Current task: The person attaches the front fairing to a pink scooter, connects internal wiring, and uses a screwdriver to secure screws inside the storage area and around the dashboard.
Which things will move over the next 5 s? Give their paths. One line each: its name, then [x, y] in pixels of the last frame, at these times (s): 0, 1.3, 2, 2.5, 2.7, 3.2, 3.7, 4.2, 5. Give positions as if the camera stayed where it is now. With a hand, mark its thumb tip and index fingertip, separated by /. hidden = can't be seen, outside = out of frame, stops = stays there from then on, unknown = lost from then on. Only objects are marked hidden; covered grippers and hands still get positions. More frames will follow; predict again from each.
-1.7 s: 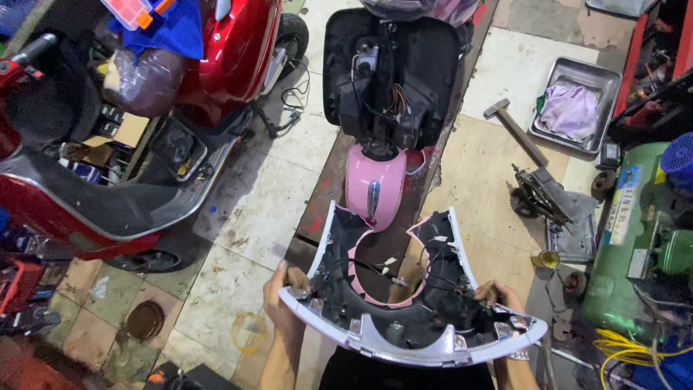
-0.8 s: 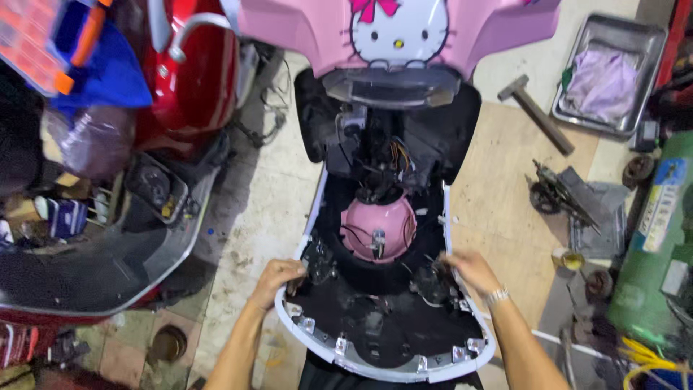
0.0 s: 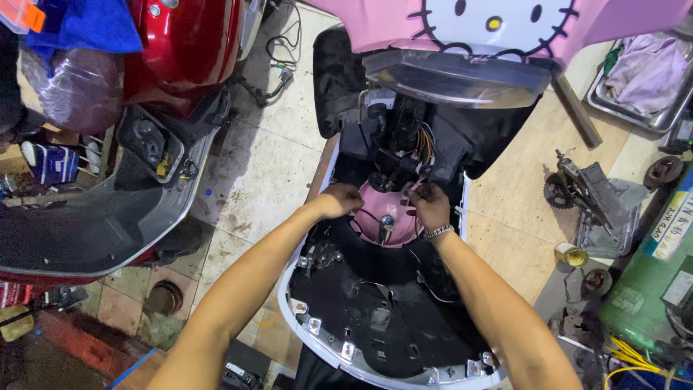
left hand: [362, 204]/[360, 204] [379, 167]/[377, 173] [381, 164]/[377, 172] [378, 168]/[375, 176] [380, 168]/[376, 177] [378, 168]/[375, 177] [376, 169]/[373, 178] [374, 167]/[372, 175] [374, 176]/[372, 182]
right hand: [409, 193]/[414, 191] [406, 175]/[409, 172] [398, 170]/[398, 171] [415, 172]/[413, 170] [408, 169]/[412, 171] [413, 164]/[410, 165] [406, 166]/[410, 173] [403, 169]/[402, 176] [397, 176]/[395, 180]

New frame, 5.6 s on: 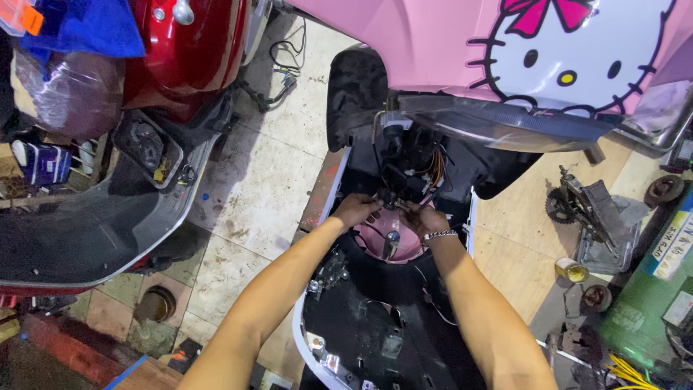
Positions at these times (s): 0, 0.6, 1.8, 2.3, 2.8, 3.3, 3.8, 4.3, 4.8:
pink front fairing with black inside: [384, 301] [384, 301] [362, 208] [324, 165] [348, 159] [386, 160] [351, 152] [375, 166] [366, 165]
left hand: [381, 203]/[380, 210] [382, 206]/[378, 211] [328, 29]/[333, 19] [334, 17]/[339, 4] [227, 39]/[239, 41] outside outside outside [283, 126]/[303, 108]
right hand: [409, 201]/[404, 201] [410, 204]/[406, 204] [340, 229]/[346, 230] [297, 139]/[299, 166] [308, 106]/[313, 134] [339, 106]/[338, 124] [350, 80]/[342, 102] [369, 76]/[362, 111] [352, 76]/[350, 105]

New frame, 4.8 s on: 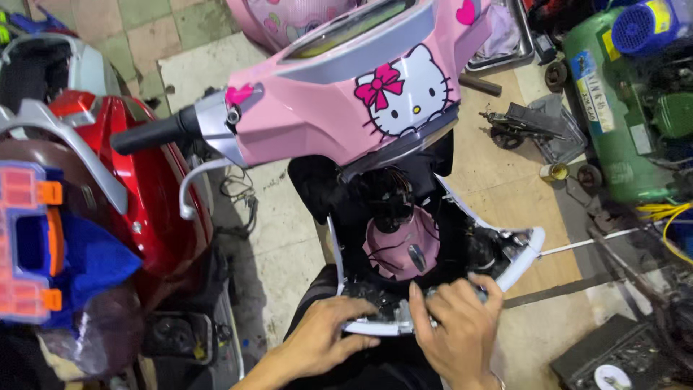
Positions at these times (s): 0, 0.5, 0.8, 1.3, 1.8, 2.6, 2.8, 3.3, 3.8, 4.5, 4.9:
pink front fairing with black inside: [422, 290] [443, 294] [459, 313] stops
black fairing cables with white plugs: hidden hidden [415, 242] [417, 258] [466, 259] [465, 218] stops
left hand: [378, 343]/[376, 310] [396, 381]/[398, 350] [427, 327]/[406, 329] [400, 273]/[392, 265] [466, 264]/[457, 267] [457, 241]/[439, 228] [443, 198]/[419, 196] [426, 190]/[423, 190] [424, 197]/[415, 195] [424, 189]/[418, 195] [440, 182]/[426, 184]
right hand: [416, 284]/[430, 309] [446, 337]/[460, 338] [475, 254]/[482, 227] [471, 269]/[476, 256] [485, 288]/[481, 278] [454, 220]/[452, 226] [457, 219]/[450, 223] [447, 224]/[451, 229] [447, 221]/[449, 223] stops

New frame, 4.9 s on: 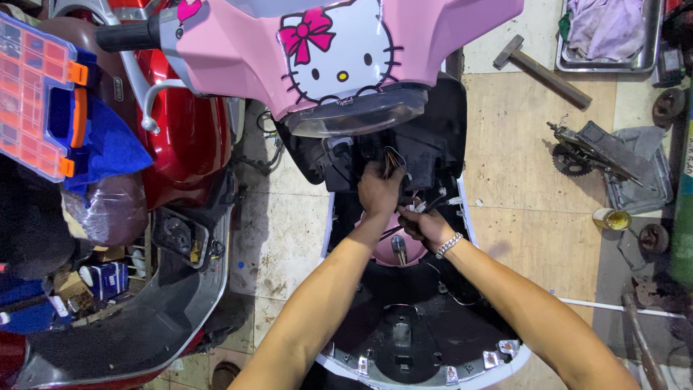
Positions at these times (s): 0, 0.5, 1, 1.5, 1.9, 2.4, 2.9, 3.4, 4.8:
black fairing cables with white plugs: [418, 209] [420, 210] [412, 212] [410, 220] [408, 217] [408, 218] [410, 216] [410, 216] [417, 218]
multicolored wire harness with white connectors: [392, 164] [404, 164] [393, 173] [396, 174] [397, 174] [393, 172] [389, 171] [395, 173] [401, 177]
left hand: [403, 170]/[391, 170] [411, 156]/[411, 162] [391, 185]/[391, 190] [398, 192]/[397, 187] [399, 188]/[399, 195] [399, 179]/[395, 186] [400, 184]/[396, 185] [409, 186]/[404, 191] [404, 189]/[404, 201]

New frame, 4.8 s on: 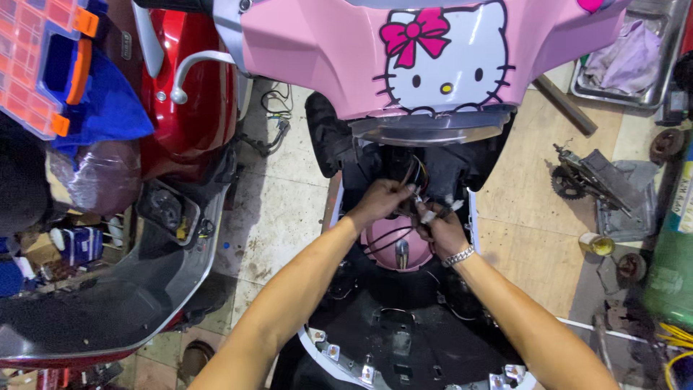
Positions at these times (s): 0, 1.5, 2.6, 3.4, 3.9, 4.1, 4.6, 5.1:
black fairing cables with white plugs: [424, 219] [418, 211] [424, 207] stops
left hand: [412, 188]/[411, 201] [406, 184]/[403, 184] [419, 189]/[412, 199] [402, 185]/[406, 187] [415, 190]/[415, 194] [417, 194]/[419, 197] [409, 186]/[414, 190] [416, 178]/[413, 182]
right hand: [420, 207]/[416, 213] [413, 211]/[417, 217] [423, 202]/[426, 213] [450, 193]/[428, 206] [434, 196]/[429, 213] [431, 194]/[427, 215] [432, 200]/[426, 212] [431, 205]/[423, 212]

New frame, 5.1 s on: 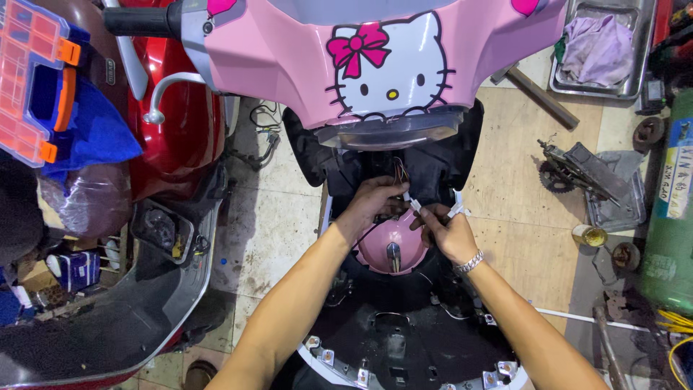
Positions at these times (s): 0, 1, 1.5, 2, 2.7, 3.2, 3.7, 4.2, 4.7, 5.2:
pink front fairing with black inside: [396, 312] [396, 312] [396, 312] [396, 312] [396, 312] [396, 312] [396, 312] [400, 328] [355, 283] [342, 168]
black fairing cables with white plugs: [418, 209] [416, 206] [416, 203] [411, 220] [383, 214] [379, 212] [387, 225] [383, 229] [383, 229] hidden
multicolored wire harness with white connectors: [400, 175] [397, 176] [399, 177] [392, 183] [375, 181] [374, 180] [383, 193] [386, 192] [386, 192] hidden
left hand: [406, 184]/[404, 188] [405, 183]/[401, 192] [414, 190]/[406, 198] [392, 185]/[395, 189] [393, 191]/[396, 195] [397, 191]/[393, 200] [397, 207]/[395, 219] [309, 309]/[316, 328] [224, 235]/[251, 245] [254, 143]/[269, 144]
right hand: [424, 210]/[417, 217] [416, 204]/[413, 212] [419, 201]/[416, 215] [467, 188]/[454, 200] [405, 213]/[402, 226] [399, 215]/[406, 217] [396, 225]/[403, 231] [510, 297]/[489, 311] [492, 231]/[463, 244] [463, 133]/[453, 136]

